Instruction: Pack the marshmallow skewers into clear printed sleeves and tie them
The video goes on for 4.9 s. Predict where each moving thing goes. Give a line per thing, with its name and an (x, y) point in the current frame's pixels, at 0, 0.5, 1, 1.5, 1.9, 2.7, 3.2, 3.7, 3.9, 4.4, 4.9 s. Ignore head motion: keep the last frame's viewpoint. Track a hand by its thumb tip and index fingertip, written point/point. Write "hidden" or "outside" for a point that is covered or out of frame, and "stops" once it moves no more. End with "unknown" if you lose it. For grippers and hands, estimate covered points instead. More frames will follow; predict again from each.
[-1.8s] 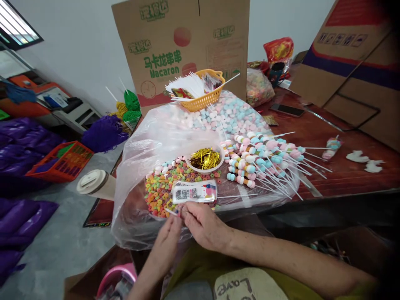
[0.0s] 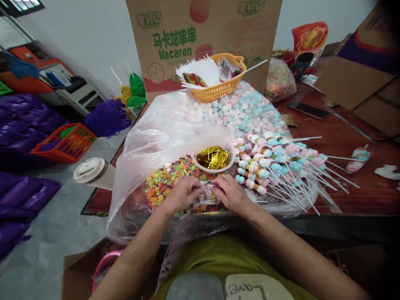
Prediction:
clear printed sleeve: (206, 193) (215, 190) (209, 193) (209, 192) (219, 201) (230, 216) (247, 228) (234, 217) (230, 221) (226, 219) (228, 225)
pastel marshmallow skewer: (251, 185) (251, 185) (251, 185) (248, 189) (249, 196) (242, 213) (248, 218) (236, 216) (234, 217) (227, 216) (229, 223)
left hand: (205, 190)/(200, 193) (213, 196)/(209, 201) (205, 202)/(212, 201) (205, 201)/(211, 199) (215, 206)/(216, 208) (247, 244)/(238, 224) (253, 272)/(241, 247) (244, 244)/(240, 205) (226, 236)/(228, 224) (234, 236)/(229, 224) (241, 256)/(230, 239)
right hand: (213, 187)/(212, 187) (224, 190)/(226, 197) (281, 181)/(276, 184) (296, 193)/(274, 185) (296, 196)/(271, 187) (285, 216)/(288, 225) (290, 207)/(283, 210) (266, 212)/(265, 216) (271, 213)/(267, 219) (263, 209)/(268, 216) (265, 225)/(267, 234)

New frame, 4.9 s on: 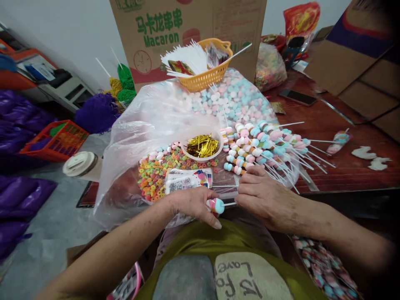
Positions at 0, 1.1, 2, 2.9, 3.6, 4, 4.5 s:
clear printed sleeve: (210, 205) (205, 203) (213, 196) (213, 197) (213, 203) (211, 190) (215, 190)
pastel marshmallow skewer: (214, 205) (212, 202) (219, 195) (219, 195) (217, 202) (209, 190) (211, 192)
left hand: (221, 231)/(214, 218) (211, 228)/(208, 213) (223, 213)/(218, 185) (232, 217)/(223, 206) (225, 231)/(234, 192) (210, 219)/(213, 179) (215, 208)/(214, 195)
right hand: (242, 203)/(245, 211) (250, 195)/(251, 204) (251, 191)/(258, 201) (251, 191)/(253, 198) (244, 195)/(241, 200) (242, 187)/(243, 194) (234, 188)/(224, 185)

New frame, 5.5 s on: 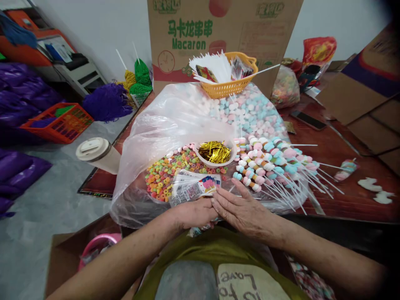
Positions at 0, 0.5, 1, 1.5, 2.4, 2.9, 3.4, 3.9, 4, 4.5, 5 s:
clear printed sleeve: (203, 227) (213, 201) (185, 204) (196, 206) (200, 206) (201, 233) (208, 220) (197, 203) (195, 200) (266, 205) hidden
pastel marshmallow skewer: (203, 227) (213, 201) (185, 204) (196, 208) (198, 210) (201, 234) (208, 220) (197, 203) (195, 200) (266, 205) hidden
gold twist tie: hidden hidden hidden (204, 186) (200, 194) (213, 219) (213, 189) (188, 217) hidden hidden hidden
clear printed sleeve: (193, 191) (193, 191) (193, 191) (193, 191) (193, 191) (193, 191) (193, 191) (193, 191) (193, 191) (193, 191) (205, 186)
left hand: (226, 214)/(225, 224) (207, 202)/(213, 201) (193, 186)/(195, 192) (204, 192)/(207, 190) (208, 198)/(210, 207) (209, 223)/(212, 216) (171, 186)/(199, 205) unknown
right hand: (230, 215)/(216, 208) (221, 181)/(224, 197) (209, 145)/(209, 147) (207, 193)/(205, 183) (206, 198)/(201, 190) (213, 223)/(213, 231) (212, 202)/(213, 215) (197, 220)/(198, 225) (195, 219)/(196, 222) (254, 214)/(248, 218) (312, 232)/(311, 228)

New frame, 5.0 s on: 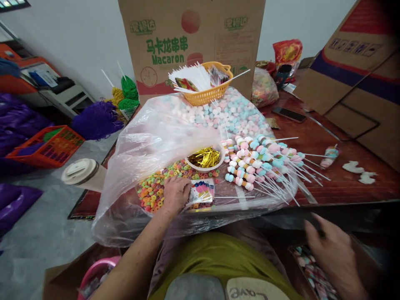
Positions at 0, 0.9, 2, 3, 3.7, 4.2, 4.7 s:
clear printed sleeve: (198, 192) (197, 194) (203, 192) (200, 189) (204, 197) (208, 192) (217, 205)
pastel marshmallow skewer: (241, 173) (241, 173) (241, 173) (245, 180) (246, 196) (244, 192) (235, 206)
left hand: (191, 184)/(192, 186) (199, 201)/(201, 195) (194, 200)/(200, 197) (190, 201)/(196, 197) (196, 200)/(201, 196) (196, 198)/(202, 196) (213, 214)/(214, 198)
right hand: (304, 222)/(303, 218) (212, 197)/(210, 203) (267, 184)/(262, 183) (269, 195)/(263, 189) (294, 202)/(278, 196) (292, 204)/(277, 198) (276, 213)/(263, 211)

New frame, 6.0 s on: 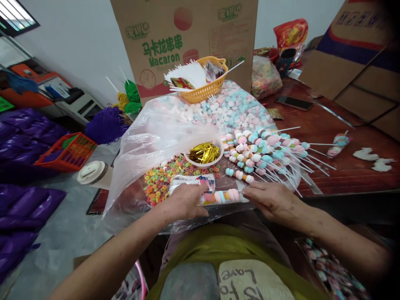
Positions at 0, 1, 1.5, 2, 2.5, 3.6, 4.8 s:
clear printed sleeve: (209, 198) (204, 199) (202, 199) (203, 204) (189, 200) (188, 211) (190, 213)
pastel marshmallow skewer: (221, 197) (210, 198) (205, 199) (202, 204) (190, 202) (191, 210) (194, 212)
left hand: (209, 216)/(211, 193) (220, 215)/(220, 204) (197, 216)/(198, 208) (209, 221)/(204, 207) (192, 208)/(180, 202) (193, 228)/(196, 216) (197, 232)/(194, 222)
right hand: (252, 196)/(243, 200) (227, 211)/(221, 212) (233, 195)/(227, 200) (225, 197)/(224, 204) (216, 209)/(215, 212) (214, 199)/(214, 204) (225, 205)/(220, 210)

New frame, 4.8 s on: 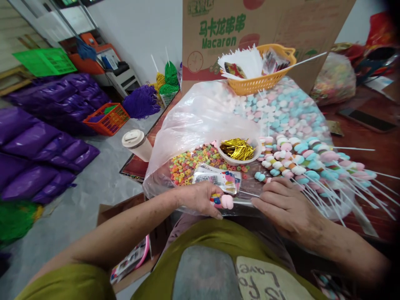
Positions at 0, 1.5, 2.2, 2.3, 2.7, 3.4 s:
clear printed sleeve: (217, 201) (223, 211) (199, 215) (224, 197) (217, 196) (205, 193)
pastel marshmallow skewer: (223, 202) (221, 220) (199, 215) (200, 213) (201, 207) (204, 196)
left hand: (221, 221)/(219, 211) (234, 202)/(229, 219) (224, 217)/(218, 223) unknown
right hand: (264, 206)/(254, 209) (227, 197)/(229, 205) (230, 208)/(224, 207) (231, 204)/(229, 208) (240, 170)/(242, 174) (247, 147)/(246, 151)

